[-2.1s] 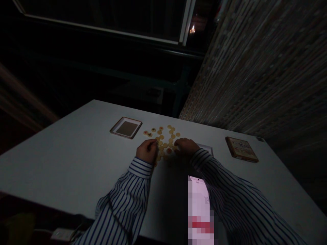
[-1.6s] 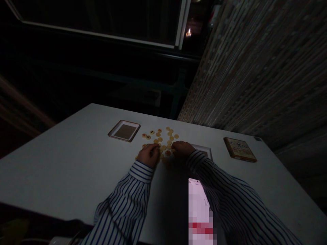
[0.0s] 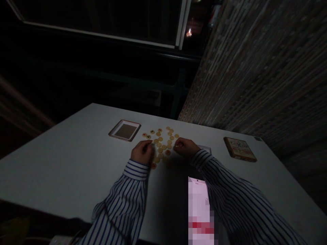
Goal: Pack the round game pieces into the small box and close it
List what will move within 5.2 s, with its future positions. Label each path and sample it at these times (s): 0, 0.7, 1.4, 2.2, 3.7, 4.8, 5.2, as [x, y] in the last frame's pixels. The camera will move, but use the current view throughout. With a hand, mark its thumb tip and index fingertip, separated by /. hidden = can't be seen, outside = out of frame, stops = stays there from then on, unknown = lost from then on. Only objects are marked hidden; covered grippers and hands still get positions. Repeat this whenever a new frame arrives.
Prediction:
round wooden game piece with red character: [152, 144] [146, 146] [145, 146] hidden hidden hidden hidden
left hand: [151, 145]/[152, 142] [147, 152]/[148, 149] [149, 163]/[152, 158] [148, 145]/[148, 143] [134, 143]/[134, 141] [136, 144]/[137, 141] [145, 148]/[144, 141]
right hand: [175, 149]/[176, 147] [175, 148]/[175, 147] [175, 148]/[175, 147] [163, 148]/[162, 145] [153, 146]/[154, 147] [147, 149]/[147, 149] [148, 143]/[148, 143]

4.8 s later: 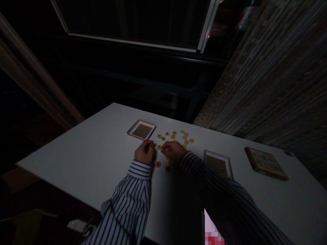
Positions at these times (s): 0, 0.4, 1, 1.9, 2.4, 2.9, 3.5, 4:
round wooden game piece with red character: [162, 148] [162, 146] [162, 148] [160, 154] [159, 155] hidden hidden hidden
left hand: [152, 145]/[153, 142] [161, 150]/[160, 143] [163, 150]/[162, 145] [160, 155]/[159, 152] [160, 156]/[159, 152] [160, 154]/[160, 150] [167, 157]/[167, 148] [167, 156]/[167, 149]
right hand: [163, 151]/[162, 151] [164, 145]/[164, 145] [165, 145]/[165, 146] [168, 158]/[167, 153] [167, 159]/[166, 154] [167, 157]/[166, 153] [167, 151]/[168, 149] [168, 150]/[168, 150]

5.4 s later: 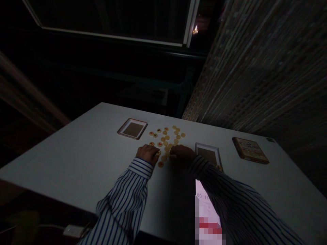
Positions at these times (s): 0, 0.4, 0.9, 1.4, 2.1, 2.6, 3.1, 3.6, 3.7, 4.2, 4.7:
round wooden game piece with black character: [159, 152] [159, 153] [159, 153] [159, 153] [162, 150] [191, 153] [195, 154] [199, 149] [200, 150] [201, 156] hidden
round wooden game piece with black character: hidden hidden [173, 151] [175, 151] [182, 151] hidden hidden hidden hidden hidden hidden
left hand: [157, 155]/[159, 150] [158, 156]/[159, 151] [158, 156]/[160, 151] [158, 156]/[160, 151] [161, 150]/[163, 146] [189, 158]/[189, 148] [196, 158]/[196, 150] [200, 152]/[198, 146] [201, 154]/[199, 147] [202, 159]/[202, 155] [205, 165]/[207, 160]
right hand: [172, 158]/[171, 154] [171, 160]/[172, 156] [173, 152]/[171, 150] [176, 151]/[173, 148] [184, 154]/[181, 148] [195, 158]/[193, 151] [201, 156]/[199, 151] [224, 156]/[221, 154] [225, 157]/[222, 155] [218, 157]/[215, 155] [212, 161]/[209, 158]

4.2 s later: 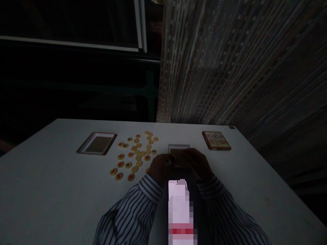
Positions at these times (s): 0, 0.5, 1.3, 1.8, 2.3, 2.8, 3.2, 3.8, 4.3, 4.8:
left hand: [173, 161]/[173, 157] [177, 166]/[178, 160] [174, 163]/[176, 160] [176, 164]/[177, 161] [175, 164]/[176, 160] [175, 164]/[177, 160] [174, 163]/[175, 159] [173, 161]/[175, 160] [173, 162]/[175, 161] [170, 162]/[171, 160]
right hand: [184, 156]/[183, 154] [179, 161]/[177, 158] [181, 162]/[179, 159] [181, 161]/[180, 159] [180, 162]/[180, 159] [180, 162]/[179, 159] [180, 162]/[179, 159] [178, 165]/[175, 160] [178, 167]/[174, 161] [182, 163]/[180, 160]

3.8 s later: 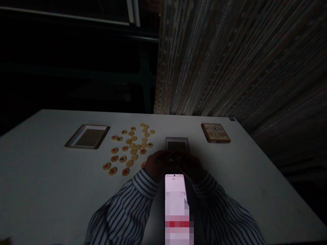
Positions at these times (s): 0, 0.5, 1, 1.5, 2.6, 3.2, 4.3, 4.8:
right hand: [175, 160]/[172, 154] [175, 161]/[171, 155] [180, 157]/[177, 154] [180, 156]/[179, 153] [175, 155]/[177, 154] [178, 156]/[178, 154] [175, 156]/[174, 154] unknown

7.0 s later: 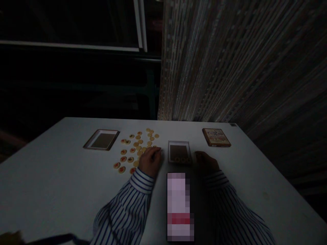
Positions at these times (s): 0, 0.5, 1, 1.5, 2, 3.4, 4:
left hand: [160, 153]/[161, 150] [132, 151]/[132, 147] [121, 156]/[123, 153] [121, 157]/[124, 154] [122, 157]/[124, 154] [133, 161]/[133, 155] [125, 158]/[127, 153]
right hand: [198, 155]/[195, 153] [197, 153]/[194, 150] [167, 157]/[165, 154] [142, 165]/[138, 162] [137, 165]/[138, 165] [131, 156]/[134, 156] [138, 159]/[139, 158]

